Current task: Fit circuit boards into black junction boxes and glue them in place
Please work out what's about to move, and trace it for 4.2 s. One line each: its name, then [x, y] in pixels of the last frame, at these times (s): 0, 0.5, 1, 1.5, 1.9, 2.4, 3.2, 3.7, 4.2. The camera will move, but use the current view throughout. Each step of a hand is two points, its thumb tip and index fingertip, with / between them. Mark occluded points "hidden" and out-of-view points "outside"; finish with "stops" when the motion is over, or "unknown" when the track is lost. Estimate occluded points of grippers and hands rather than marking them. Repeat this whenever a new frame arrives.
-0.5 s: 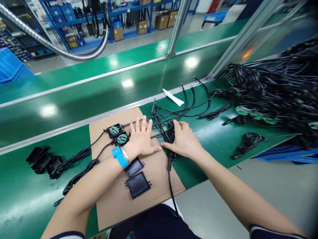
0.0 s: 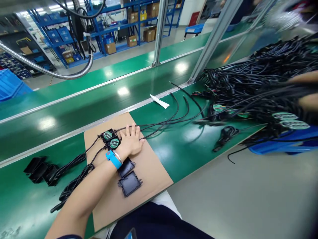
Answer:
round green circuit board with cables: hidden hidden hidden hidden hidden [192, 151] [117, 161] [130, 166] [123, 170]
round green circuit board with cables: hidden hidden hidden hidden hidden [185, 196] [52, 217] [86, 195] [84, 197]
left hand: [144, 138]/[138, 126] [162, 126]/[154, 116] [311, 108]/[271, 117] unknown

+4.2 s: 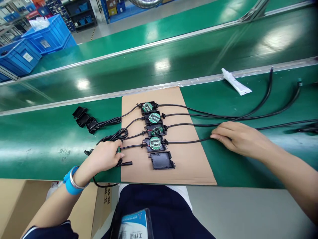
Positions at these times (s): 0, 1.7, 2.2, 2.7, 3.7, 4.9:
white glue tube: [237, 83] [237, 83] [237, 83] [237, 83] [186, 106] [157, 129]
round green circuit board with cables: [118, 151] hidden [164, 139] [162, 162] [165, 165] [165, 165]

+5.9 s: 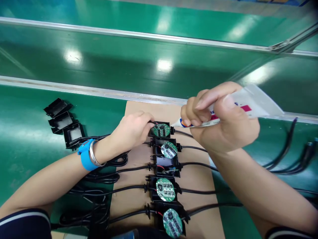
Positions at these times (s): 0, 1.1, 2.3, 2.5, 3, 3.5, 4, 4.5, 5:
white glue tube: hidden [135, 113] [145, 116] [146, 114] [204, 129] [200, 150] [220, 159] [234, 153] hidden
left hand: [150, 124]/[151, 123] [155, 137]/[149, 124] [156, 136]/[150, 124] [156, 136]/[150, 123] [152, 141]/[148, 126] [157, 186]/[159, 171] [156, 184]/[159, 169] [159, 171]/[161, 165] [162, 160]/[160, 166]
right hand: [223, 97]/[206, 113] [154, 93]/[157, 112] [169, 94]/[168, 116] [168, 91]/[167, 112] [229, 100]/[213, 129] [209, 129]/[199, 146] [225, 139]/[214, 158] [224, 129]/[214, 146] outside/[277, 174]

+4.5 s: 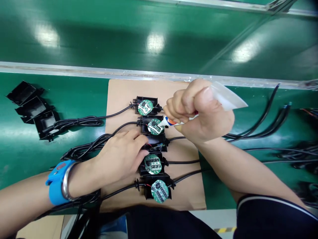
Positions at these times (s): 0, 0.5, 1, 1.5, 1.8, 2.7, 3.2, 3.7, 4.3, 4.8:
white glue tube: [206, 108] [269, 127] [213, 159] [214, 168] [225, 167] [296, 202] [182, 183] [168, 187] [188, 184] [169, 176]
left hand: [145, 150]/[147, 144] [147, 139]/[147, 146] [148, 140]/[148, 149] [147, 139]/[145, 150] [147, 139]/[146, 148] [145, 147]/[147, 142] [146, 194]/[157, 177] stops

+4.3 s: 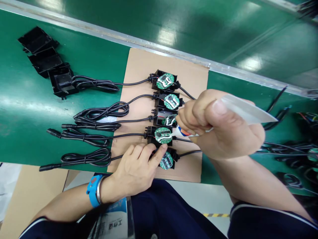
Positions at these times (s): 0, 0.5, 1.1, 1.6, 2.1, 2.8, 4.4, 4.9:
white glue tube: [226, 118] [206, 113] [258, 124] [221, 161] [235, 176] [234, 164] hidden [262, 85]
round green circuit board with cables: [166, 161] [166, 161] [166, 160] [166, 160] [166, 159] [166, 158] [175, 162] [176, 163]
left hand: [150, 160]/[164, 145] [151, 161]/[164, 145] [159, 168]/[158, 154] [165, 167]/[155, 156] [164, 166]/[155, 156] [162, 164]/[155, 154] [148, 156]/[157, 147] [145, 156]/[145, 152]
right hand: [211, 103]/[208, 128] [190, 100]/[192, 123] [272, 106]/[243, 135] [243, 156]/[217, 171] [255, 175]/[231, 187] [258, 158]/[229, 171] unknown

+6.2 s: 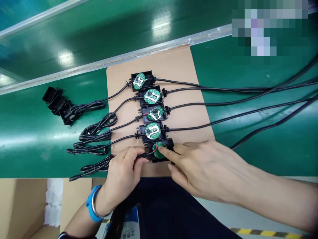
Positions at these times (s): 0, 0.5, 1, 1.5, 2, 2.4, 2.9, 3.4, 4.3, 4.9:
left hand: [143, 156]/[143, 153] [149, 159]/[148, 155] [143, 152]/[144, 157] [146, 155]/[147, 147] [152, 161]/[159, 160] [153, 162]/[167, 155] [154, 164]/[169, 150] [154, 163]/[168, 150] [135, 139]/[132, 143] [135, 139]/[137, 138]
right hand: [172, 162]/[163, 151] [174, 159]/[164, 151] [173, 158]/[165, 154] [173, 160]/[164, 153] [186, 159]/[187, 165] [182, 150]/[186, 157] [181, 150]/[179, 151] [182, 142]/[174, 143] unknown

